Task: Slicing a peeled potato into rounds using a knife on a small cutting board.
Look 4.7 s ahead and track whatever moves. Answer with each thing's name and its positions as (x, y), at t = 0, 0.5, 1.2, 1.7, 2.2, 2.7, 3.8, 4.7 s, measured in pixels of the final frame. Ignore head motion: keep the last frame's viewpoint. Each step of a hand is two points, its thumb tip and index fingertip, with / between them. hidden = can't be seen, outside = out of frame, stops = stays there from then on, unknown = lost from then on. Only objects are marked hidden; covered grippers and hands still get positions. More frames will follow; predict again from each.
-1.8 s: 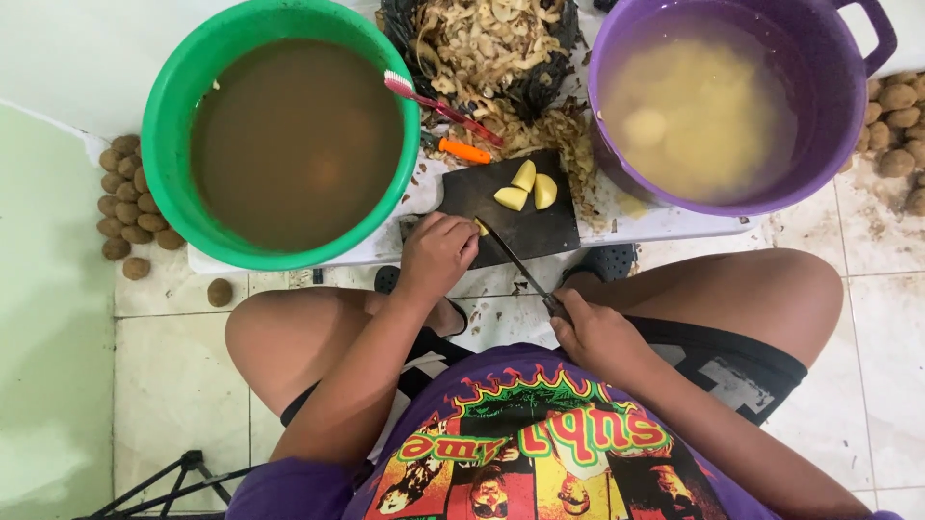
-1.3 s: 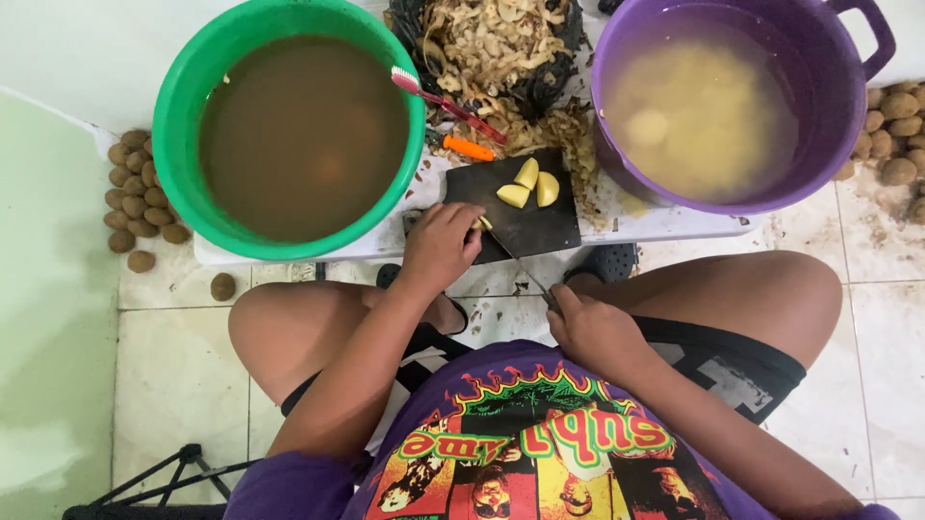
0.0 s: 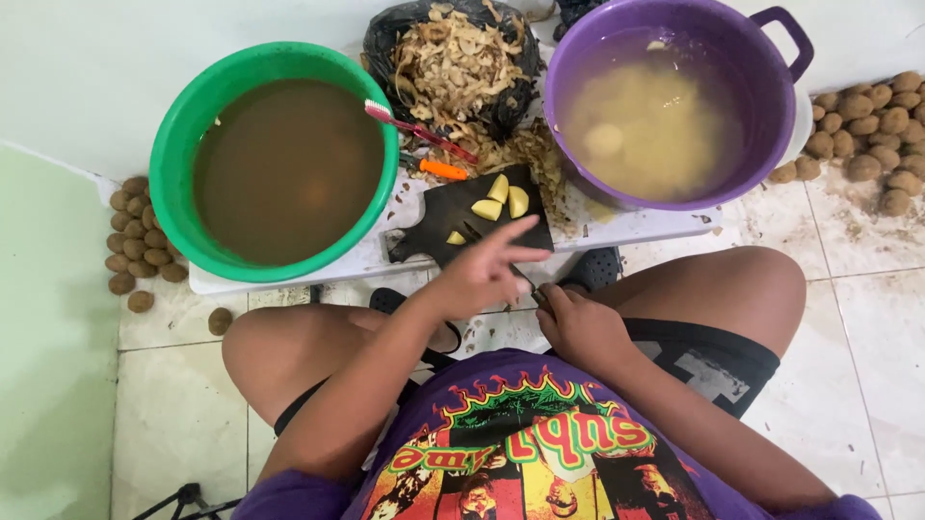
kitchen knife with dark handle: (520, 276) (502, 264) (497, 271) (496, 272) (496, 273) (500, 267) (504, 266) (492, 270)
left hand: (526, 288)/(530, 220) (443, 246)/(443, 236) (449, 235)/(449, 233) (444, 236)/(448, 236) (446, 233)/(445, 234) (445, 238)/(453, 227) (476, 271)/(481, 253) (442, 239)/(444, 236)
right hand: (540, 315)/(548, 290) (530, 307)/(534, 283) (525, 310)/(526, 289) (526, 314)/(528, 294) (523, 315)/(527, 295) (529, 308)/(531, 279) (533, 308)/(537, 282) (525, 307)/(529, 291)

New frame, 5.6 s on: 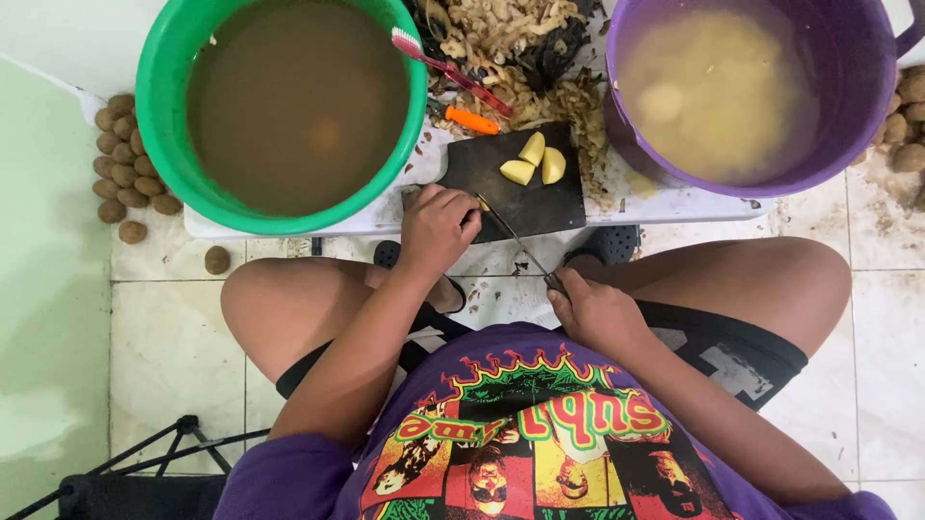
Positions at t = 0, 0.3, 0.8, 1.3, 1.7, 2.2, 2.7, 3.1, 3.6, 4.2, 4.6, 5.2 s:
kitchen knife with dark handle: (523, 248) (525, 249) (525, 249) (528, 246) (531, 243) (551, 248) (541, 249) (541, 251) (558, 272) (556, 269) (542, 248) (528, 251)
small peeled potato piece: (481, 204) (483, 202) (490, 199) (497, 197) (502, 195) (499, 195) (501, 191) (495, 200) (486, 213) (486, 213) (483, 205) (482, 206)
left hand: (473, 205)/(477, 205) (474, 205)/(478, 205) (479, 206)/(487, 208) (484, 208)/(493, 199) (484, 213)/(495, 198) (497, 203)/(495, 192) (494, 197)/(501, 183) (494, 196)/(496, 193) (560, 266)/(557, 274) (565, 245)/(558, 162) (474, 205)/(472, 192) (471, 207)/(478, 204)
right hand: (555, 294)/(560, 276) (554, 296)/(562, 279) (554, 294)/(564, 273) (558, 291)/(563, 265) (558, 288)/(565, 262) (585, 294)/(576, 290) (580, 294)/(564, 286) (578, 291)/(563, 294) (581, 291)/(566, 291) (579, 292)/(567, 292) (573, 291)/(567, 283) (558, 295)/(563, 276)

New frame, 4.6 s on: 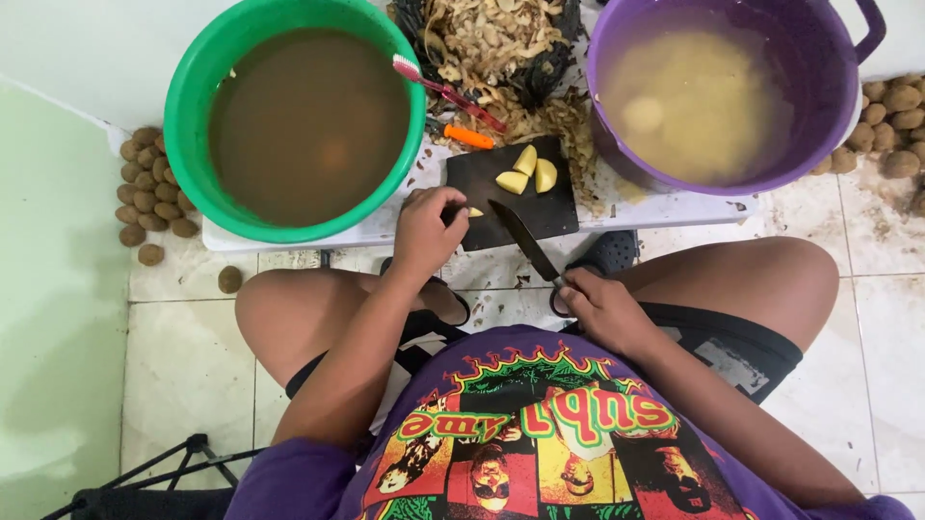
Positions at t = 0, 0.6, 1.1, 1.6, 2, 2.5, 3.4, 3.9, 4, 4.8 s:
kitchen knife with dark handle: (533, 251) (520, 255) (518, 256) (521, 252) (532, 248) (535, 245) (537, 244) (542, 253) (545, 256) (508, 224)
small peeled potato piece: (474, 212) (474, 213) (474, 213) (480, 211) (490, 211) (485, 203) (488, 217) stops
left hand: (466, 213)/(464, 201) (464, 215)/(470, 212) (462, 212)/(469, 212) (472, 213)/(482, 203) (484, 214)/(490, 211) (476, 207)/(479, 206) (476, 217)/(476, 214) (518, 228)/(518, 223) (537, 235)/(541, 230) (565, 306)/(548, 315)
right hand: (564, 291)/(560, 285) (549, 295)/(554, 277) (550, 301)/(555, 280) (551, 299)/(563, 280) (562, 295)/(571, 272) (564, 293)/(574, 274) (565, 293)/(576, 274) (563, 295)/(575, 278) (563, 295)/(575, 278) (564, 296)/(577, 287)

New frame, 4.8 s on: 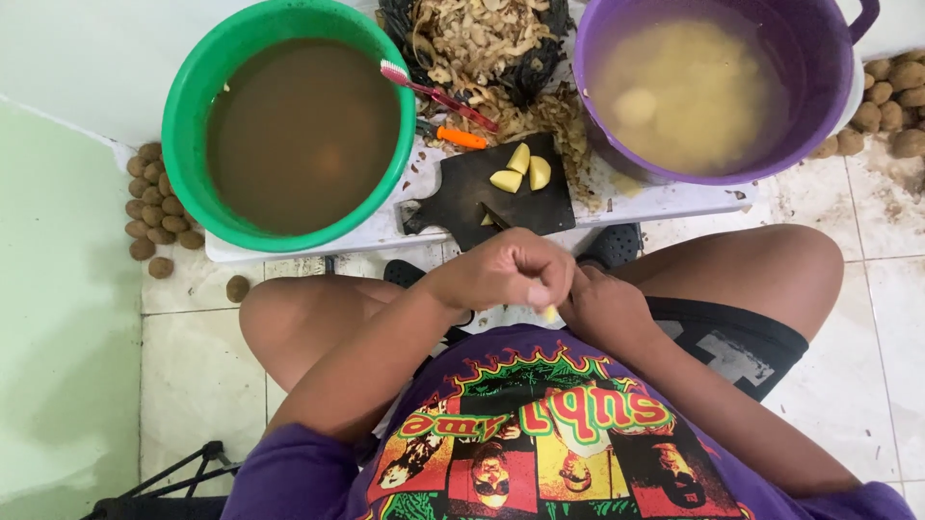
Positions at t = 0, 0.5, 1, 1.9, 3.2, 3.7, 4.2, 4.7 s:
kitchen knife with dark handle: (502, 222) (507, 236) (517, 257) (525, 249) (515, 248) (520, 247) (528, 243) (538, 230)
left hand: (553, 304)/(536, 314) (571, 309)/(641, 253) (544, 439)/(569, 414) (475, 229)/(473, 221) (471, 214)/(471, 209) (470, 213)/(471, 200) (480, 211)/(482, 211) (475, 226)/(481, 211)
right hand: (560, 293)/(574, 284) (572, 309)/(563, 295) (546, 304)/(556, 280) (543, 288)/(553, 271) (544, 291)/(549, 271) (550, 294)/(562, 274) (558, 290)/(567, 262) (563, 282)/(574, 251)

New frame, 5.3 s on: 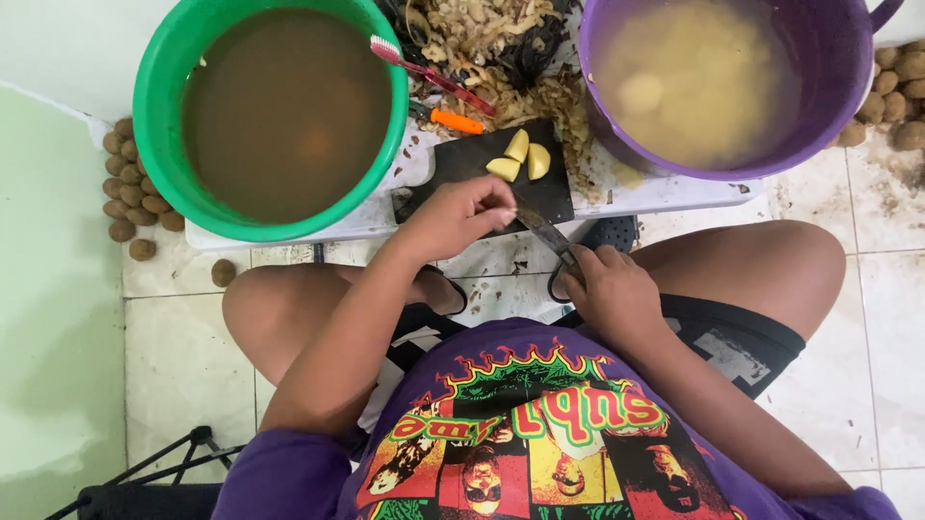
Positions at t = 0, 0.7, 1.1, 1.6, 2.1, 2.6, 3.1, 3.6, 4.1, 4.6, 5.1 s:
kitchen knife with dark handle: (549, 235) (505, 207) (543, 219) (568, 207) (540, 218) (536, 227) (514, 223) (521, 224) (537, 218) (519, 219) (511, 223)
peeled potato wedge: (503, 169) (503, 169) (503, 169) (511, 171) (483, 189) (488, 189) (481, 205) (489, 200) (490, 188) stops
left hand: (506, 217)/(511, 207) (653, 244)/(653, 113) (461, 140)/(462, 109) (515, 187)/(506, 152) (489, 200)/(486, 178) (491, 212)/(493, 199) (491, 206)/(489, 197) (495, 208)/(490, 192) (472, 201)/(490, 193) (477, 201)/(478, 195) (478, 203)/(479, 195)
right hand: (569, 278)/(578, 250) (567, 283)/(579, 267) (566, 271)/(577, 244) (573, 253)/(588, 235) (553, 266)/(567, 247) (550, 270)/(561, 251) (529, 265)/(537, 247) (535, 261)/(544, 245) (548, 260)/(553, 244) (541, 267)/(544, 249) (538, 274)/(544, 252)

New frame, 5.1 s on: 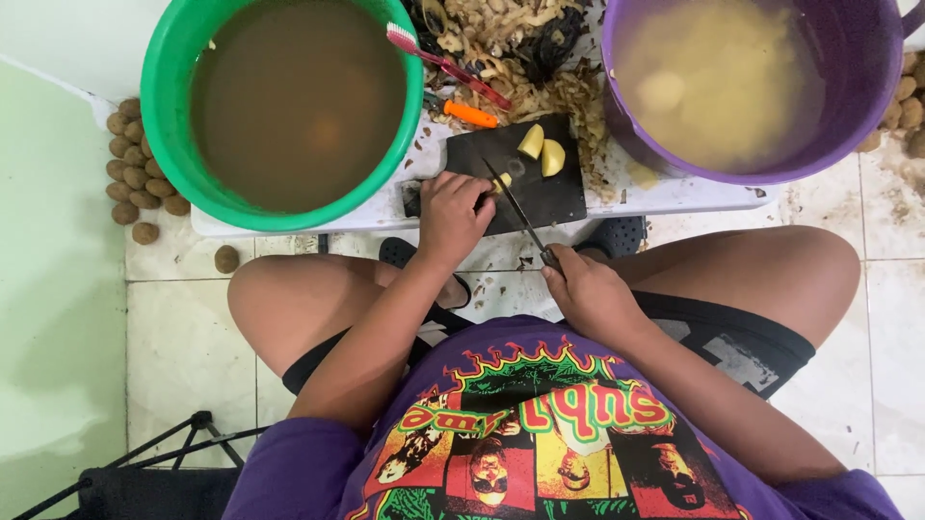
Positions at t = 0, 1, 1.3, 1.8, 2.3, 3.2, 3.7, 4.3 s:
kitchen knife with dark handle: (522, 217) (523, 222) (522, 228) (522, 231) stops
right hand: (548, 269)/(554, 247) (546, 270)/(552, 248) (546, 276)/(552, 253) (547, 278)/(550, 255) (556, 291)/(562, 272) stops

